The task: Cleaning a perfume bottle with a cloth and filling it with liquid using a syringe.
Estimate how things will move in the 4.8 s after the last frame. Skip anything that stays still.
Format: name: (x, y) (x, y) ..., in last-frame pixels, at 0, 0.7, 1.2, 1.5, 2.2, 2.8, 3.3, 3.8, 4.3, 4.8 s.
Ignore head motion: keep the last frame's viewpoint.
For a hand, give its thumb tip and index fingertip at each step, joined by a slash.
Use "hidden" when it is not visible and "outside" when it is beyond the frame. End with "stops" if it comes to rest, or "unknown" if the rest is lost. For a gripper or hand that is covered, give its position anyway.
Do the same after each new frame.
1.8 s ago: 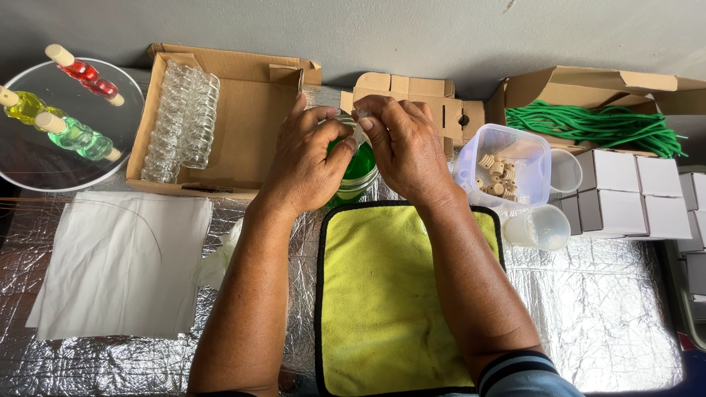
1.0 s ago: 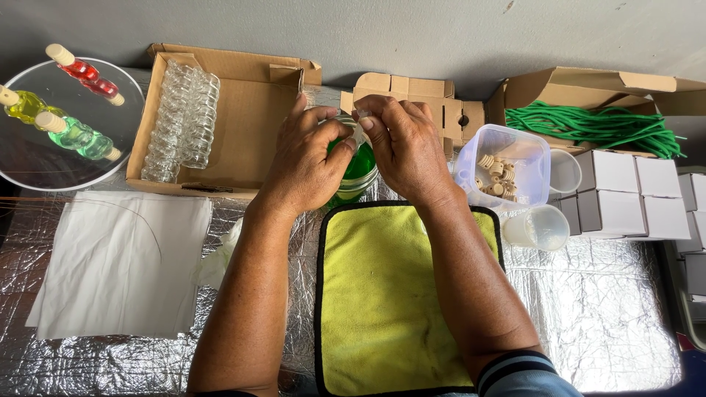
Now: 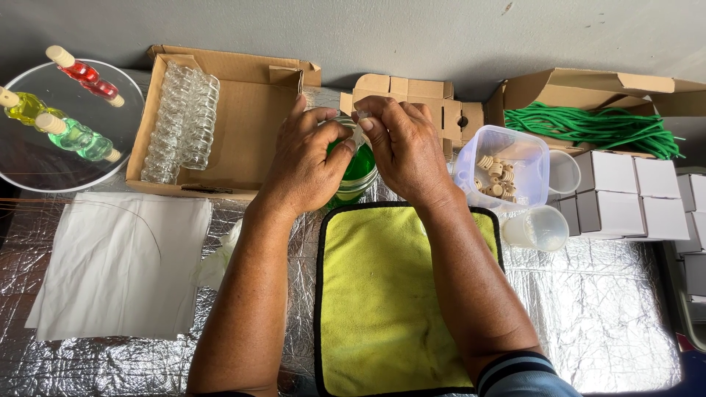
clear plastic syringe: (357, 124) (359, 122) (382, 125) (388, 123) (409, 115) (395, 123) (417, 114) (412, 117) (400, 126) (487, 97)
small glass perfume bottle: hidden (430, 225) (430, 225) (430, 225) (437, 223) (432, 219) (434, 224) (441, 239) (435, 242) (435, 214)
left hand: (352, 143)/(351, 138) (359, 136)/(355, 140) (342, 126)/(332, 135) (424, 245)/(404, 238) (460, 239)/(428, 200) (445, 223)/(425, 202) (449, 237)/(431, 209) (445, 253)/(450, 232) (443, 256)/(442, 240) (456, 221)/(456, 202)
right hand: (362, 115)/(359, 108) (352, 127)/(357, 115) (391, 108)/(385, 107) (401, 104)/(404, 103) (434, 93)/(423, 98) (416, 104)/(410, 105) (445, 91)/(434, 94) (436, 95)/(431, 97) (417, 103)/(415, 106) (538, 64)/(520, 63)

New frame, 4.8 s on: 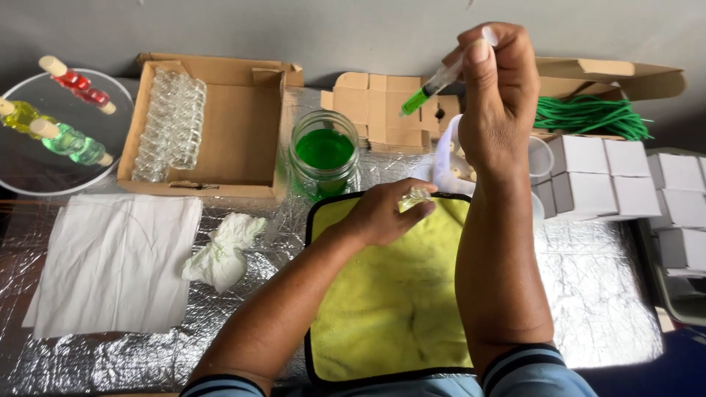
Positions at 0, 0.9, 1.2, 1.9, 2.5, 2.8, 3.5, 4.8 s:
clear plastic syringe: (441, 79) (507, 144) (466, 148) (456, 152) (454, 151) (452, 149) stops
small glass perfume bottle: (414, 200) (434, 204) (425, 201) stops
left hand: (432, 205)/(434, 188) (431, 174)/(453, 206) (411, 159)/(446, 201) (423, 162)/(448, 201) (425, 169)/(443, 201) stops
right hand: (480, 45)/(469, 47) (542, 114)/(526, 111) (482, 119)/(472, 113) (471, 121)/(459, 118) (459, 126)/(458, 106) (454, 140)/(460, 100) (443, 151)/(458, 100) (444, 148)/(456, 103)

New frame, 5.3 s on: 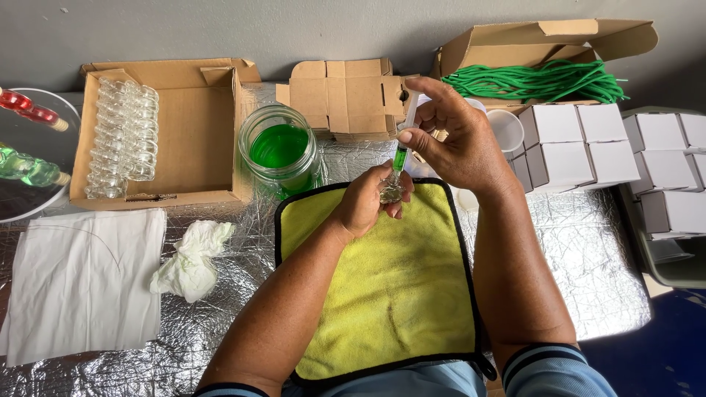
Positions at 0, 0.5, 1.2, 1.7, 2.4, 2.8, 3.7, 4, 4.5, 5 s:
right hand: (402, 133)/(413, 79) (402, 132)/(411, 80) (404, 132)/(412, 83) (407, 126)/(412, 84) (409, 127)/(413, 88) (412, 125)/(416, 87) stops

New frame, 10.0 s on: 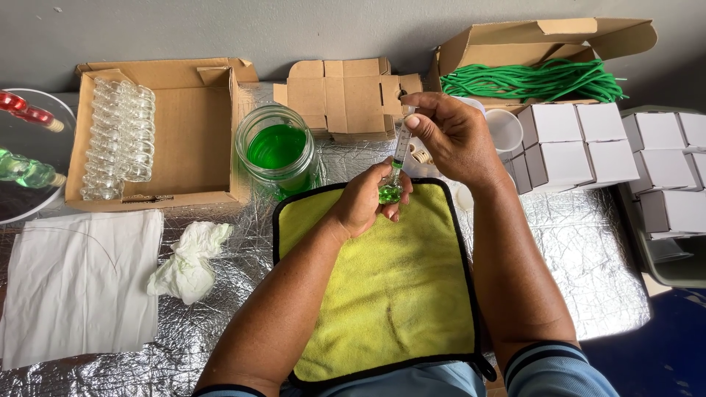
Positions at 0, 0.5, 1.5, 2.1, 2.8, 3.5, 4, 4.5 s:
small glass perfume bottle: (389, 192) (390, 191) (390, 191) (390, 191) (389, 191) (388, 187) (389, 182) (391, 168)
left hand: (391, 163)/(410, 185) (391, 162)/(409, 186) (391, 161)/(410, 185) (391, 162)/(411, 186) (391, 160)/(411, 185) (389, 159)/(409, 179) (390, 168)/(404, 164) (402, 170)/(401, 159)
right hand: (410, 117)/(406, 98) (410, 117)/(406, 99) (410, 116)/(404, 102) (411, 116)/(405, 103) (411, 115)/(405, 105) (403, 130)/(399, 110) (409, 133)/(409, 109) (412, 136)/(412, 112)

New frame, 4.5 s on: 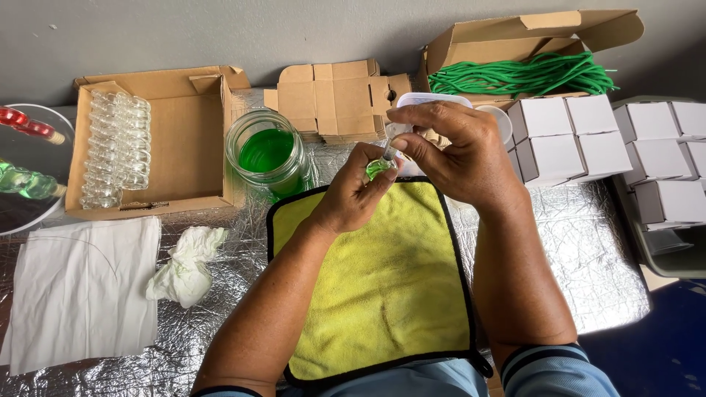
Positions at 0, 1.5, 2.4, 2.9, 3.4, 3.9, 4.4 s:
clear plastic syringe: (394, 141) (380, 171) (405, 125) (371, 122) (267, 119) (262, 133) (267, 131)
small glass perfume bottle: (379, 168) (376, 193) stops
left hand: (390, 169)/(389, 158) (382, 200)/(379, 190) (383, 208)/(379, 181) (302, 131)/(313, 108) (226, 102)/(252, 106) (257, 122)/(269, 131) (259, 122)/(272, 126)
right hand: (393, 135)/(392, 112) (384, 176)/(377, 158) (410, 124)/(418, 99) (384, 115)/(385, 87) (264, 101)/(255, 83) (255, 119)/(245, 110) (256, 117)/(249, 106)

